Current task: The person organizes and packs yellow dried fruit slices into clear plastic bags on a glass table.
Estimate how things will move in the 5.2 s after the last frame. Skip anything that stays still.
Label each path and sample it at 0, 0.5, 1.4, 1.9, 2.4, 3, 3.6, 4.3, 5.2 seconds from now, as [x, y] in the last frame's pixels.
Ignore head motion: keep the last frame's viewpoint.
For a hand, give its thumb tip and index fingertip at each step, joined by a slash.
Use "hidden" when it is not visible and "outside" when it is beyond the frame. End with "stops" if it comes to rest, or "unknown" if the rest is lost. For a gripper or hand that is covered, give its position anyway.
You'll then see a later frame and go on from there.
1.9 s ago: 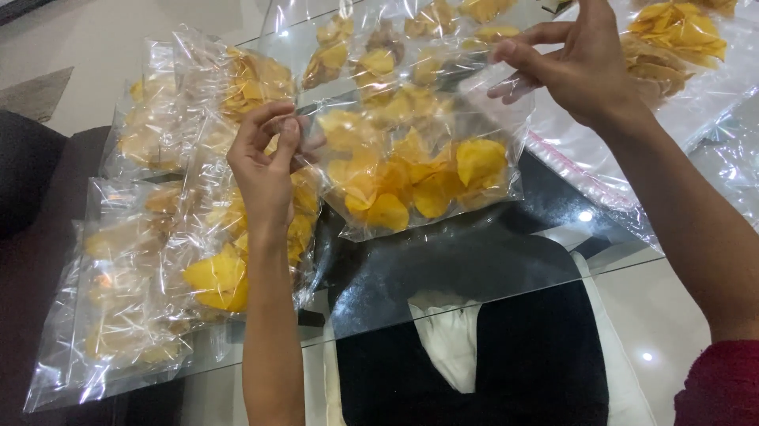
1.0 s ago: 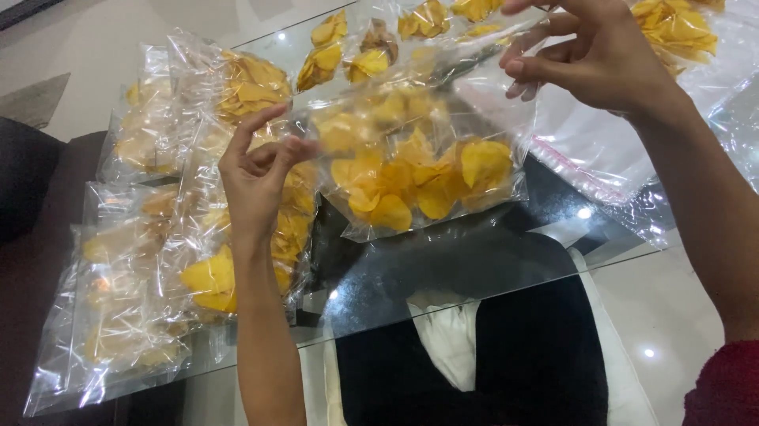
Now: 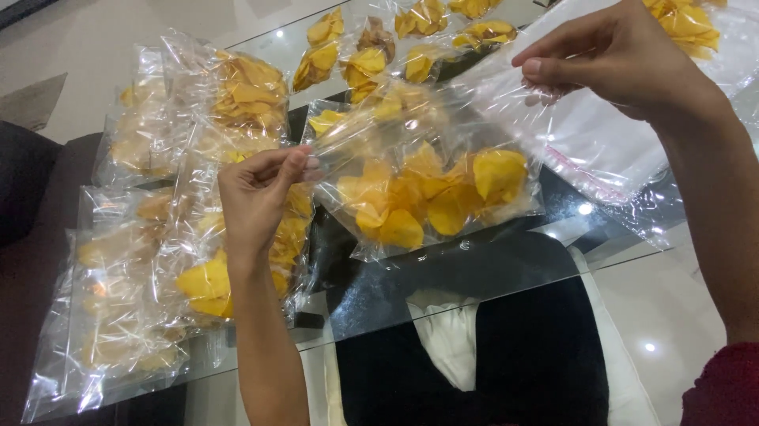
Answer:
large clear bag filled with fruit packets: [427, 175] [431, 188] [391, 128] [327, 99] [234, 90] [212, 91] [222, 84] [230, 105] [257, 92]
small packet of yellow fruit slices: [325, 27] [325, 27] [325, 27] hidden hidden hidden [322, 28] [354, 69] [372, 79]
small packet of yellow fruit slices: [314, 66] [314, 66] [314, 66] [314, 66] [314, 66] [314, 66] [306, 68] [353, 116] [395, 116]
small packet of yellow fruit slices: [364, 71] [364, 71] [364, 71] [364, 71] [364, 71] [364, 71] [364, 71] [403, 121] [436, 116]
small packet of brown fruit slices: [376, 37] [376, 37] [376, 37] [376, 37] [376, 37] [376, 37] [376, 37] [395, 48] [406, 57]
small packet of yellow fruit slices: [422, 62] [422, 62] [422, 62] [422, 62] [422, 62] [422, 62] [422, 62] [446, 65] [455, 63]
left hand: [303, 155]/[307, 147] [322, 166]/[316, 160] [257, 145]/[259, 149] [313, 166]/[262, 139] [249, 144]/[162, 158] [258, 139]/[168, 145] [273, 142]/[190, 132] [278, 144]/[188, 138] [315, 144]/[233, 147]
right hand: [529, 76]/[518, 63] [535, 105]/[528, 93] [464, 109]/[466, 49] [399, 8]/outside unknown

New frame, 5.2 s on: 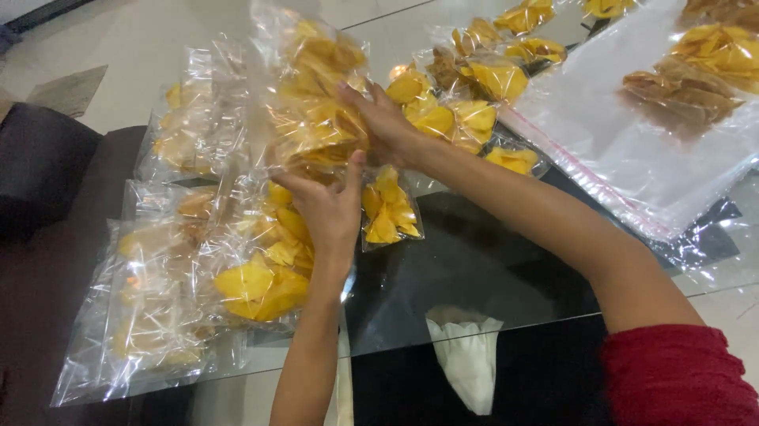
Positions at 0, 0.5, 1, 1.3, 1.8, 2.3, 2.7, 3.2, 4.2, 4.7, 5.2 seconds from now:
large clear bag filled with fruit packets: [308, 101] [294, 103] [327, 108] stops
small packet of yellow fruit slices: [512, 161] [512, 161] [512, 161] [582, 189] [520, 198] stops
left hand: [361, 155]/[281, 152] [340, 152]/[292, 142] [369, 167]/[365, 161] [439, 237]/[438, 224] [453, 248]/[453, 229] [451, 259]/[450, 236] [451, 260]/[452, 238] [452, 263]/[452, 240] [454, 263]/[453, 242] [454, 262]/[456, 240] [460, 251]/[462, 227]
right hand: [338, 84]/[362, 79] [315, 77]/[341, 53] [376, 136]/[372, 108] [544, 241]/[514, 225] [574, 250]/[547, 229] outside outside [755, 187]/outside [752, 160]/[752, 152] outside outside

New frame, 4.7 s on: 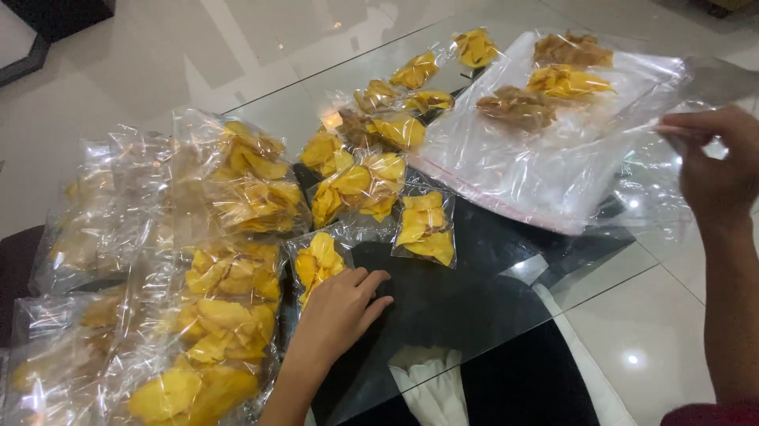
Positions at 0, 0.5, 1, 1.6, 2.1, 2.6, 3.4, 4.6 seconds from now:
large clear self-seal plastic bag: [629, 148] [658, 117] [344, 209] [309, 201] [242, 190] [257, 194] [284, 198] [335, 243]
left hand: [387, 301]/[385, 279] [387, 290]/[385, 267] [324, 255]/[282, 207] [252, 242]/[216, 222] [203, 244]/[151, 260] [240, 250]/[189, 273] [345, 250]/[320, 232] [365, 275]/[342, 228]
right hand: [653, 119]/[667, 123] [655, 31]/[671, 17] [327, 245]/[296, 223] [392, 177]/[370, 156] [391, 167]/[357, 187] [357, 211]/[349, 179] [348, 226]/[333, 204] [351, 248]/[330, 254]

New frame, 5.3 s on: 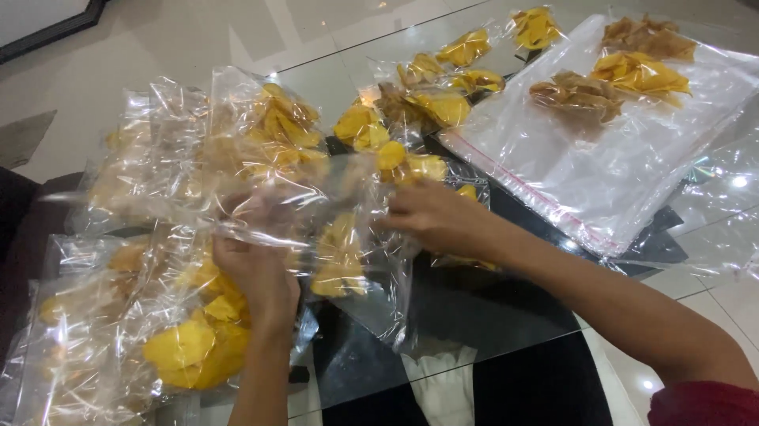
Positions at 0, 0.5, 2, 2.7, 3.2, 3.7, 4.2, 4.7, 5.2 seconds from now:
large clear self-seal plastic bag: [273, 225] [331, 169] [303, 174] [310, 161] [353, 161] [356, 175] [346, 209] [258, 216] [247, 212]
small packet of yellow fruit slices: [465, 231] [465, 231] [465, 231] [465, 231] [465, 231] [465, 231] [465, 231] [462, 228] [457, 175]
left hand: [260, 202]/[240, 203] [257, 200]/[230, 204] [254, 200]/[226, 212] [276, 197]/[209, 180] [312, 201]/[227, 182] [411, 263]/[396, 210] [415, 246]/[434, 230] [294, 225]/[306, 179] [307, 220]/[307, 179]
right hand: [395, 221]/[381, 226] [442, 116]/[452, 100] [426, 141]/[410, 130] [407, 197]/[390, 125] [408, 200]/[430, 85] [400, 250]/[390, 129] [418, 286]/[364, 199] [449, 200]/[459, 160] [488, 117]/[484, 129]

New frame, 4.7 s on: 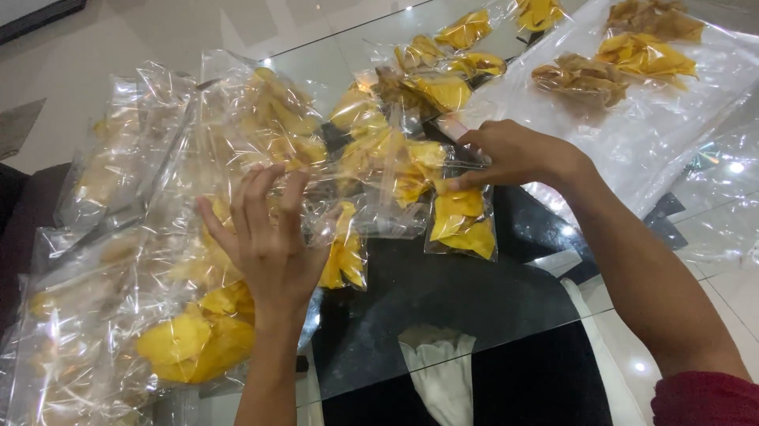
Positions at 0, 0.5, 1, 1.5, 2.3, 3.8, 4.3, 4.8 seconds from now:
large clear self-seal plastic bag: [249, 207] [238, 203] [241, 202] [276, 189] [324, 182] [374, 181] [403, 212] [459, 215]
small packet of yellow fruit slices: [461, 218] [457, 162] [396, 132] [365, 149] [340, 181] [346, 174] [324, 203] [351, 144]
left hand: [288, 216]/[298, 168] [301, 210]/[300, 168] [306, 207]/[307, 170] [353, 213]/[358, 175] [415, 227]/[428, 212] [452, 246]/[475, 235] [501, 327]/[523, 295] [437, 322]/[418, 254]
right hand: [448, 189]/[458, 147] [488, 101]/[484, 115] [455, 102]/[438, 108] [423, 128]/[416, 132] [394, 187]/[365, 151] [394, 203]/[405, 93] [388, 229]/[365, 179] [400, 174]/[400, 125]

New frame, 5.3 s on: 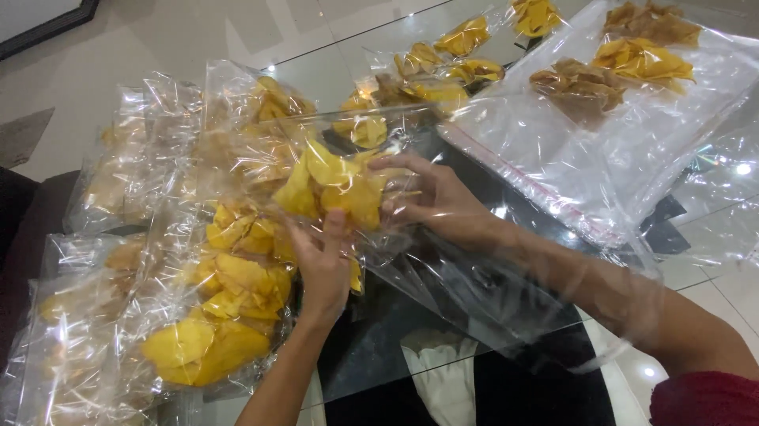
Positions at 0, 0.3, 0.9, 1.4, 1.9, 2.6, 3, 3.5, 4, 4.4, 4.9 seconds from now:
large clear self-seal plastic bag: [451, 225] [462, 225] [475, 230] [475, 230] [475, 230] [473, 235] [293, 156] [244, 163] [246, 161] [250, 160] [234, 152]
small packet of yellow fruit slices: [332, 187] [334, 187] [338, 184] [338, 185] [338, 185] [330, 187] [167, 195] [95, 228] [103, 222] [99, 226] [88, 238]
small packet of yellow fruit slices: [346, 263] [346, 263] [346, 263] [346, 263] [346, 263] [346, 263] [346, 263] [346, 263] [365, 229] [438, 123] [444, 82]
left hand: [339, 214]/[285, 189] [350, 214]/[319, 185] [373, 220]/[342, 195] [373, 221]/[341, 193] [376, 220]/[341, 194] [370, 227]/[345, 202] [244, 201]/[197, 212] [143, 223]/[119, 239] [130, 212]/[137, 218] [135, 224]/[125, 246] [129, 232]/[119, 254]
right hand: [379, 209]/[366, 157] [381, 205]/[374, 160] [381, 202]/[382, 164] [382, 203]/[382, 167] [379, 203]/[381, 166] [371, 221]/[363, 165] [392, 190]/[376, 145] [361, 228]/[353, 194] [378, 241]/[370, 188] [457, 111]/[479, 79] [479, 79]/[478, 70]

